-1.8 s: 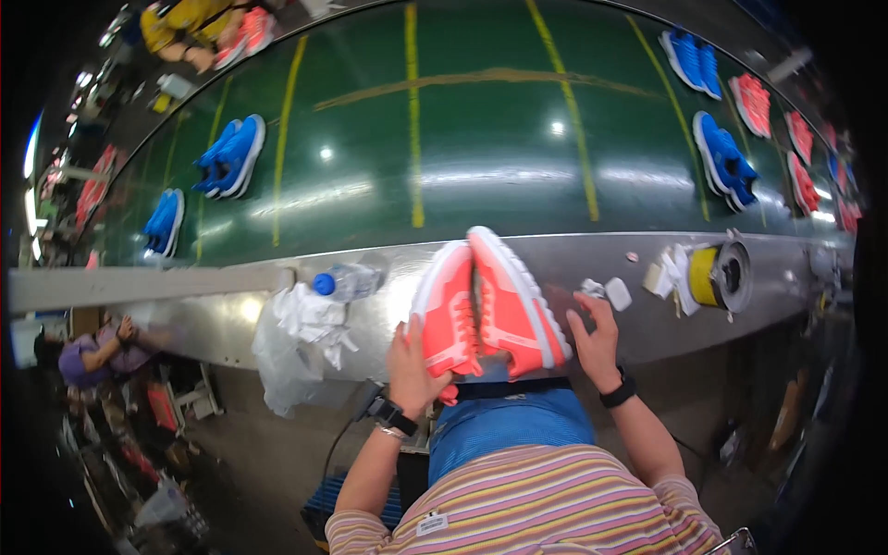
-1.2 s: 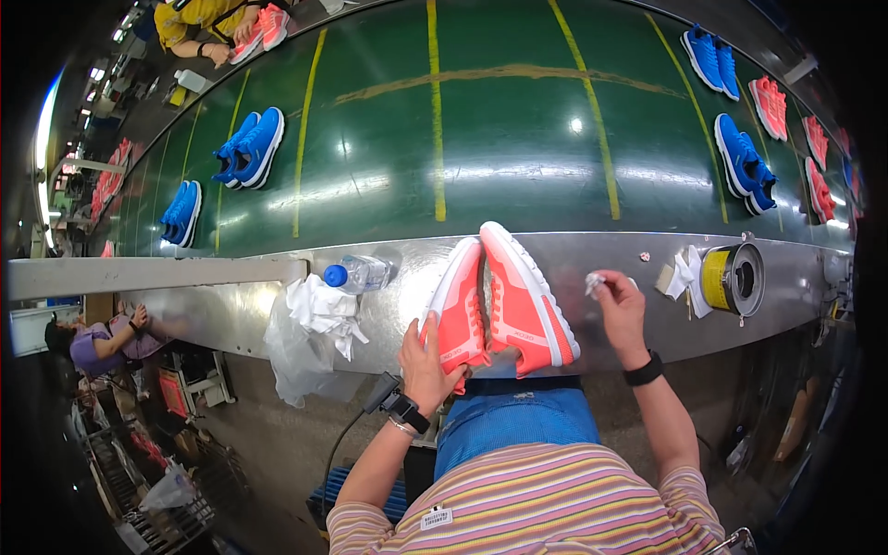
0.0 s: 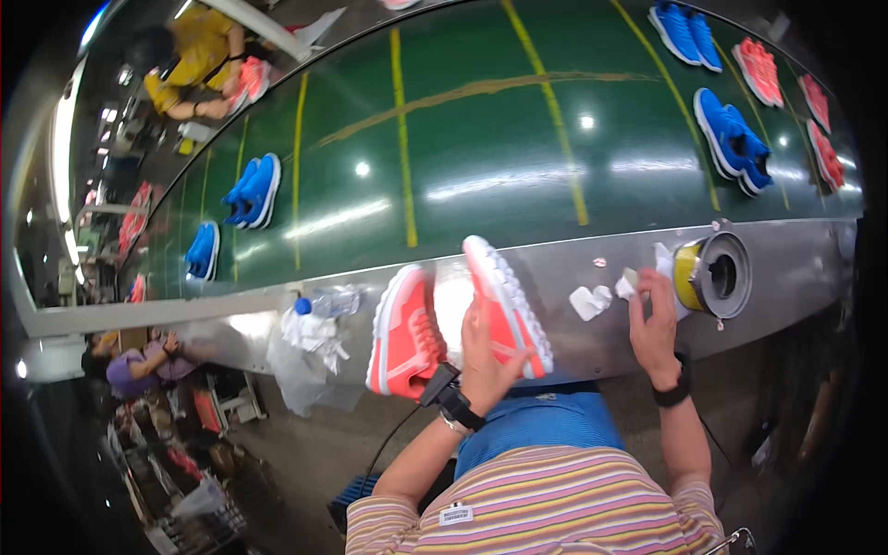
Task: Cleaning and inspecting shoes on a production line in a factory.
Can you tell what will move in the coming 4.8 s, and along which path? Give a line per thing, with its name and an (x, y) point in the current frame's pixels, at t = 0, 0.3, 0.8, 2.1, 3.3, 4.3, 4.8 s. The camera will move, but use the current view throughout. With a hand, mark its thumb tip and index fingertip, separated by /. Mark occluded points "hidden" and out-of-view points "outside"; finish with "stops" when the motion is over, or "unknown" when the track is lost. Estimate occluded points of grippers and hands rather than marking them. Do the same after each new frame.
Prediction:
coral and white sneaker (left foot): (405, 334) (405, 334) (405, 334) (405, 334) (378, 352) (372, 353) (375, 359)
coral and white sneaker (right foot): (508, 308) (486, 308) stops
clear plastic bottle with blue cap: (327, 302) (327, 302) (327, 302) (288, 294) (311, 315) stops
small white wiping cloth: (627, 286) (479, 357) (394, 343) (346, 302) (425, 310) (412, 293) (412, 303)
left hand: (531, 353)/(486, 299) (486, 363)/(480, 339) (387, 362)/(383, 336) (301, 304)/(314, 279) (377, 390)/(366, 339) (417, 349)/(410, 322) (419, 349)/(413, 327)
right hand: (636, 294)/(638, 290) (498, 354)/(496, 346) (395, 335)/(390, 322) (334, 294)/(337, 292) (423, 312)/(422, 306) (408, 293)/(411, 290) (408, 307)/(408, 305)

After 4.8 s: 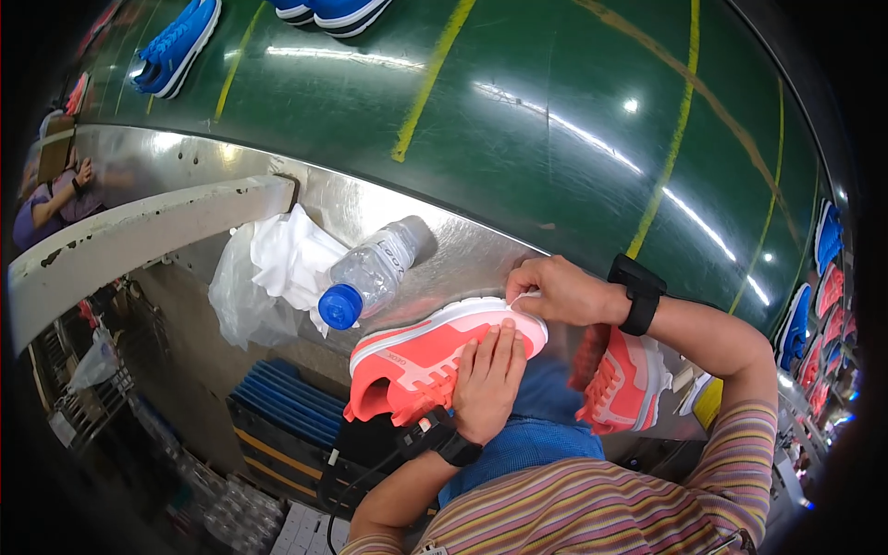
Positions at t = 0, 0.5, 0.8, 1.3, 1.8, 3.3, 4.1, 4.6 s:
right hand: (520, 306)/(515, 298) (499, 301)/(502, 298) (490, 298)/(494, 299) (505, 319)/(488, 311) (518, 318)/(499, 311) (505, 324)/(480, 315) (541, 323)/(522, 322) (501, 314)/(499, 308)

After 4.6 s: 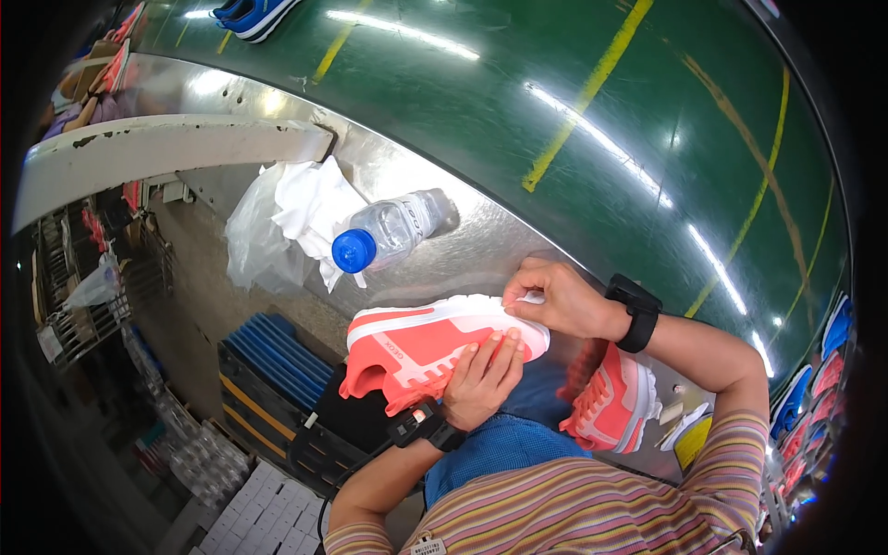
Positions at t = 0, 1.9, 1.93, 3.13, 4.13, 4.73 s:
coral and white sneaker (left foot): (438, 348) (438, 349) (438, 349) (438, 346) (447, 315) (481, 327)
small white wiping cloth: (530, 297) (512, 286) (511, 286) hidden (539, 418) (519, 360)
left hand: (507, 368)/(516, 346) (510, 366)/(519, 349) (510, 366)/(519, 349) (517, 368)/(526, 344) (375, 327)/(390, 279) (440, 336)/(444, 325)
right hand: (511, 309)/(510, 302) (484, 297)/(489, 299) (484, 296)/(489, 299) (500, 311)/(494, 309) (541, 412)/(540, 401) (528, 351)/(525, 345)

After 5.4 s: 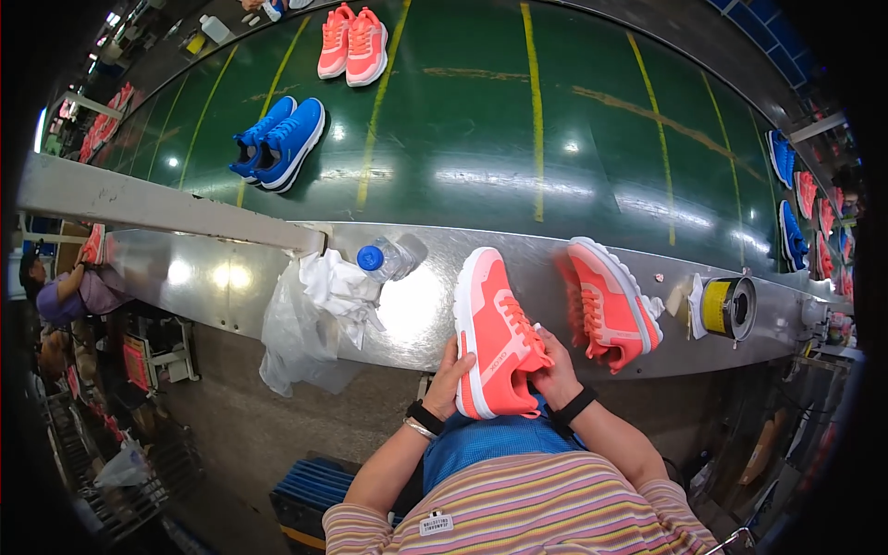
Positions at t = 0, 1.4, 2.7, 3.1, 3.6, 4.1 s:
small white wiping cloth: (537, 330) (498, 268) stops
left hand: (472, 357)/(467, 331) (481, 365)/(472, 337) (481, 368)/(472, 338) (479, 369)/(471, 340) (480, 370)/(470, 340) (455, 361)/(461, 341)
right hand: (539, 328)/(528, 323) (498, 269)/(498, 264) (501, 277)/(499, 268) (499, 272)/(492, 268) (500, 301)/(490, 294) (499, 265)/(497, 263)

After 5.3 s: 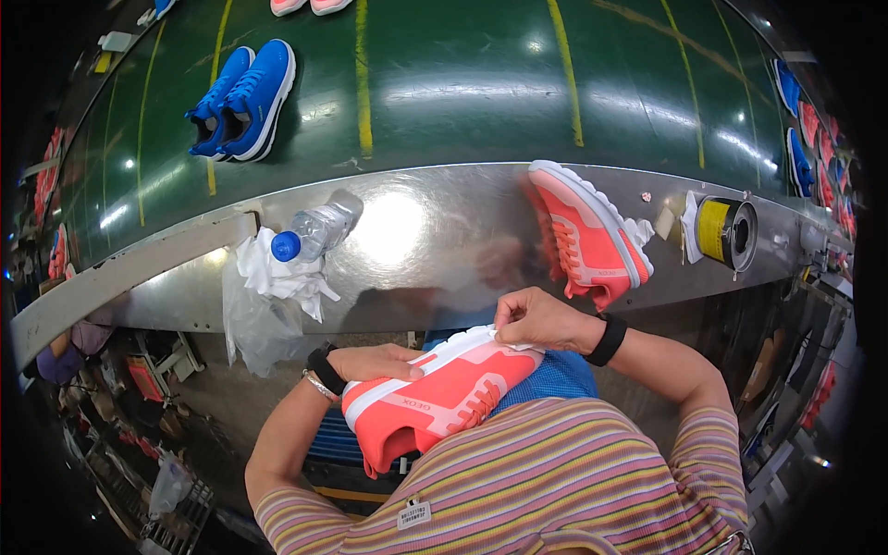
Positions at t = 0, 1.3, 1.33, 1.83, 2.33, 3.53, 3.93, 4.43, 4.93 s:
coral and white sneaker (left foot): (441, 393) (438, 387) (436, 384) (458, 257) (476, 246) (458, 233) (460, 234) (452, 240) (569, 121)
coral and white sneaker (right foot): (587, 233) (587, 233) (587, 233) (587, 233) (587, 233) (596, 209) (575, 220) (574, 232) (742, 177)
small white wiping cloth: (502, 337) (540, 316) (546, 311) (554, 311) (500, 322) hidden hidden hidden hidden
left hand: (423, 374)/(442, 367) (414, 371)/(432, 365) (414, 364)/(432, 357) (416, 241)/(446, 233) (428, 219)/(466, 209) (405, 231)/(450, 220) (425, 249)/(426, 226) (443, 286)/(420, 229) (540, 159)/(538, 126)
right hand: (498, 339)/(501, 335) (528, 328)/(526, 325) (534, 321)/(533, 318) (550, 310)/(552, 293) (512, 330)/(505, 327) (615, 247)/(619, 218) (602, 245)/(604, 222) (601, 251)/(596, 235) (765, 215)/(751, 184)

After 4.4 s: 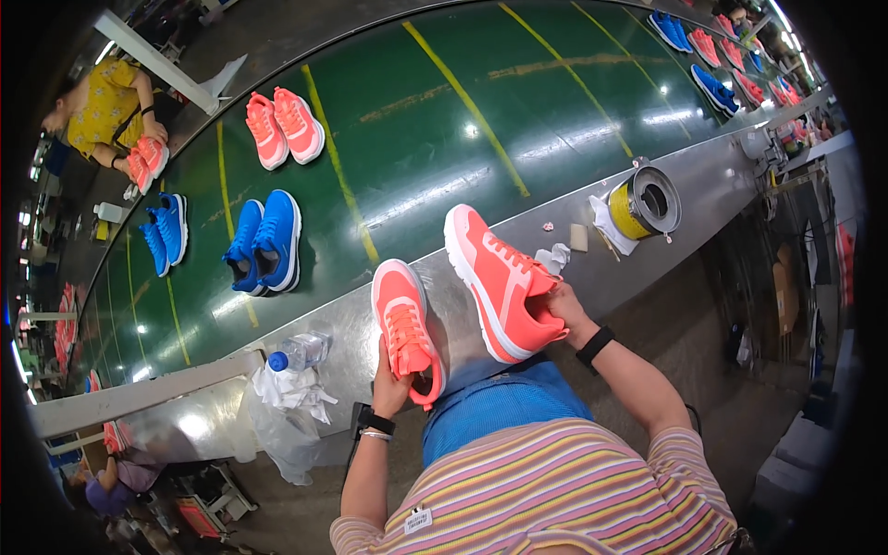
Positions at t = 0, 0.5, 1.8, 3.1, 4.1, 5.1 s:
coral and white sneaker (left foot): (407, 332) (444, 206) (532, 115) (580, 61) (580, 61) (443, 285)
coral and white sneaker (right foot): (501, 286) (579, 155) (630, 112) (618, 99) (533, 95) (375, 298)
left hand: (415, 370)/(384, 332) (436, 244)/(428, 220) (524, 137)/(504, 119) (613, 87)/(599, 86) (519, 80)/(526, 88) (332, 288)/(364, 271)
right hand: (531, 290)/(522, 280) (624, 166)/(602, 152) (649, 126)/(643, 118) (641, 117)/(627, 110) (597, 132)/(586, 115) (498, 334)/(489, 309)

